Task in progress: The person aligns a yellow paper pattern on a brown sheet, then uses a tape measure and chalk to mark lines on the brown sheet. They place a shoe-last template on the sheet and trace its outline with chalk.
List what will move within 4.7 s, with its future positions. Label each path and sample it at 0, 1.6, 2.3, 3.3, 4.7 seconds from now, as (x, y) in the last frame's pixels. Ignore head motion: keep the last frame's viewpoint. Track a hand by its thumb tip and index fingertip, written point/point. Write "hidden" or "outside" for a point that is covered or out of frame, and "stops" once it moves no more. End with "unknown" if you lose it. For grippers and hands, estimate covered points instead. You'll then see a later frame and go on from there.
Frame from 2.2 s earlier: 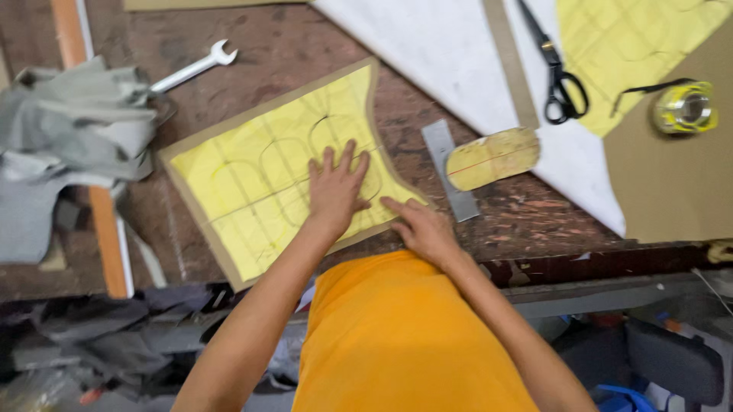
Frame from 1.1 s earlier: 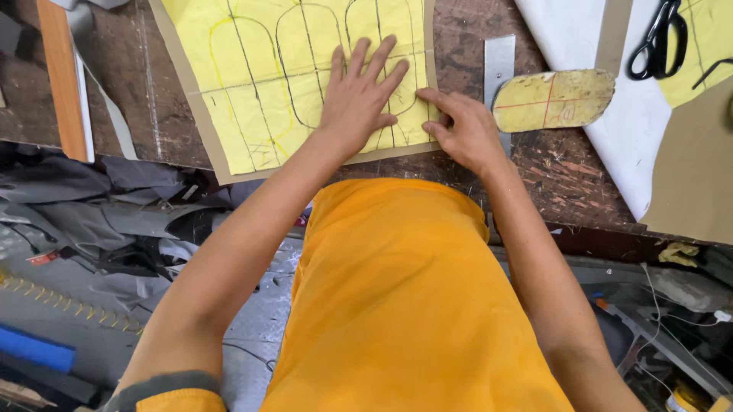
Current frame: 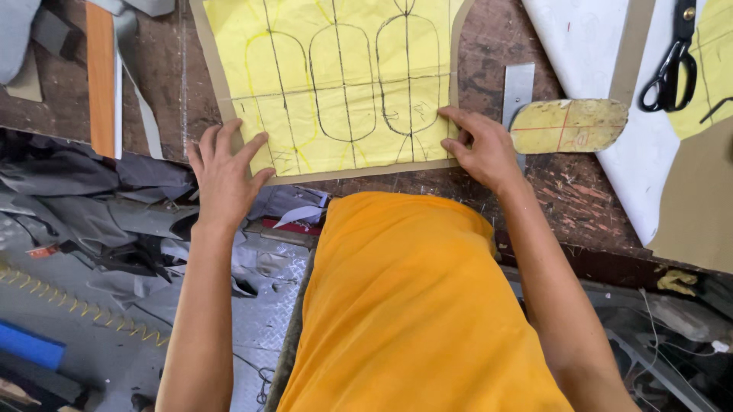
yellow paper pattern with three ovals: (341, 80) (418, 51) (418, 51) (418, 51) (368, 93)
left hand: (271, 176)/(264, 137) (541, 230)/(572, 146) (531, 252)/(575, 135) (549, 177)/(567, 122) (414, 161)/(440, 75)
right hand: (446, 146)/(443, 109) (464, 139)/(464, 104) (453, 148)/(452, 113) (449, 147)/(449, 112) (473, 195)/(474, 163)

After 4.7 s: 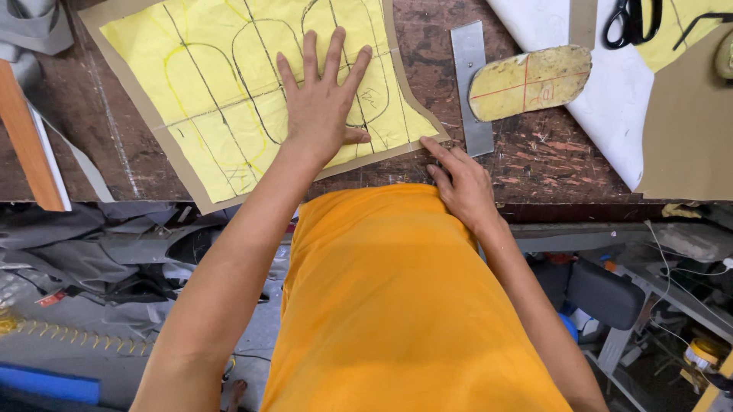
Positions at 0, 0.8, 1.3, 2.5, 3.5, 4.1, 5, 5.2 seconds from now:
yellow paper pattern with three ovals: (266, 92) (265, 84) (262, 77) (265, 88) (267, 72) (275, 93) (282, 96) (278, 100)
left hand: (364, 145)/(366, 49) (362, 144)/(365, 48) (362, 142)/(364, 47) (194, 74)/(164, 47) (147, 73)/(116, 42) (131, 77)/(92, 52) (104, 52)/(63, 41) (96, 52)/(64, 39)
right hand: (430, 170)/(424, 137) (411, 145)/(410, 112) (390, 139)/(385, 102) (338, 30)/outside (325, 14)/outside (341, 25)/outside (346, 37)/outside (345, 40)/outside

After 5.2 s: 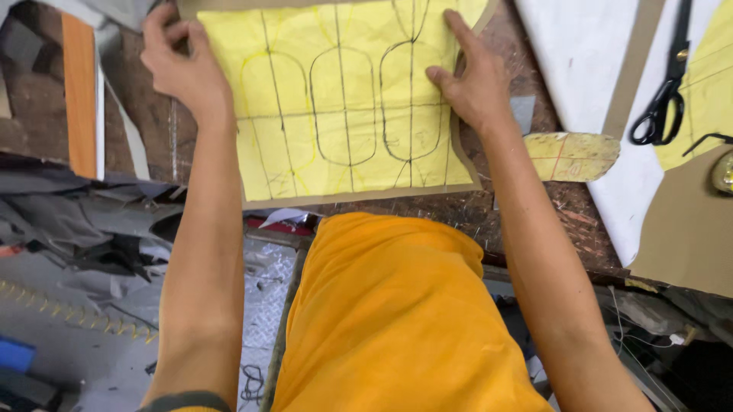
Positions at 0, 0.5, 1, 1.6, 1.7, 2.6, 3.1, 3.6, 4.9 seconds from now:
yellow paper pattern with three ovals: (341, 103) (332, 96) (330, 96) (324, 91) (323, 92) (322, 83) (322, 83) (322, 83) (351, 104)
left hand: (197, 24)/(170, 5) (428, 116)/(431, 91) (429, 117)/(431, 95) (425, 116)/(427, 95) (425, 115)/(428, 92) (424, 113)/(428, 91) (440, 122)/(437, 87) (436, 121)/(432, 87) (255, 98)/(200, 61)
right hand: (430, 72)/(452, 7) (437, 65)/(460, 3) (468, 154)/(484, 115) (466, 188)/(480, 161) (466, 186)/(480, 160) (480, 178)/(493, 157) (484, 174)/(505, 152) (480, 171)/(500, 150) (447, 145)/(476, 117)

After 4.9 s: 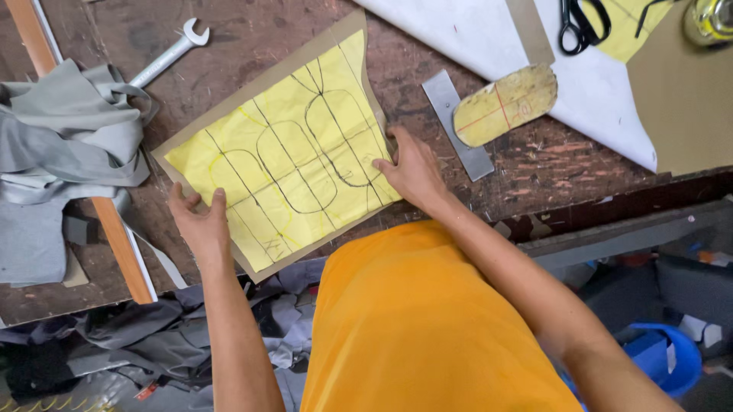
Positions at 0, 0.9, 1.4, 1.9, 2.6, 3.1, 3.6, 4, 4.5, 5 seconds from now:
yellow paper pattern with three ovals: (289, 166) (356, 48) outside outside outside outside outside outside hidden hidden
yellow tape measure: (710, 21) (710, 21) (710, 21) (710, 21) (715, 53) (564, 174) (402, 254) (300, 318) (258, 253) (257, 228)
left hand: (222, 193)/(179, 185) (274, 160)/(245, 134) (298, 159)/(274, 129) (271, 160)/(256, 137) (350, 211)/(357, 190) (476, 256)/(486, 195) (419, 279)/(406, 221) (320, 323)/(317, 262) (268, 262)/(276, 214) (271, 237)/(277, 194)

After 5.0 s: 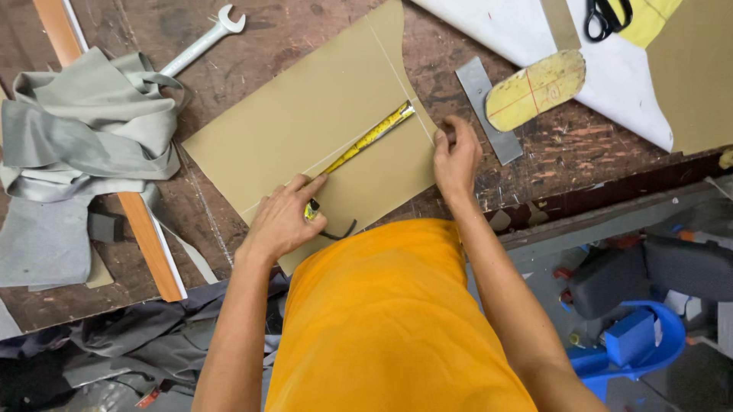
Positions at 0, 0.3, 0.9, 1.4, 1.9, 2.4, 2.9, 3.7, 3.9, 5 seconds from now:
yellow tape measure: (310, 208) (315, 201) (314, 197) (308, 197) (304, 201) (303, 203) (302, 201) (306, 200) (307, 199) (320, 190)
left hand: (319, 219)/(321, 177) (320, 212)/(323, 171) (319, 208)/(321, 167) (314, 212)/(318, 170) (312, 214)/(314, 171) (313, 212)/(313, 172) (310, 213)/(312, 172) (314, 212)/(314, 170) (314, 211)/(314, 169) (325, 203)/(324, 161)

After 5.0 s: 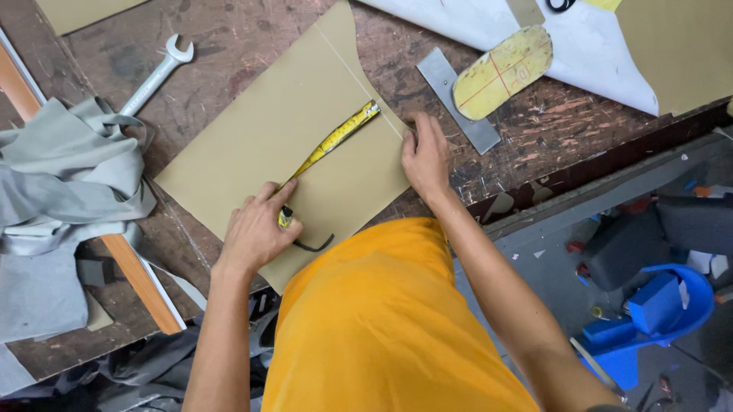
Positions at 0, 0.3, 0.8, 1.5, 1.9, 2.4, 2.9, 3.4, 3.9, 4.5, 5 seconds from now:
yellow tape measure: (284, 216) (285, 220) (288, 225) (265, 215) (265, 205) (274, 212) (265, 224) (306, 232) (302, 207) (302, 203) (294, 204)
left hand: (295, 226)/(290, 182) (297, 226)/(292, 183) (299, 233)/(294, 188) (283, 220)/(246, 161) (286, 213)/(270, 166) (289, 214)/(268, 178) (293, 237)/(261, 198) (312, 255)/(304, 196) (305, 218)/(303, 175) (303, 217)/(295, 175) (301, 217)/(292, 174)
right hand: (410, 135)/(411, 119) (410, 134)/(411, 118) (413, 139)/(413, 121) (418, 139)/(418, 122) (418, 136)/(417, 118) (417, 136)/(417, 120) (386, 154)/(385, 137) (322, 215)/(323, 211) (367, 115)/(369, 109) (360, 120)/(358, 103) (412, 163)/(403, 169)

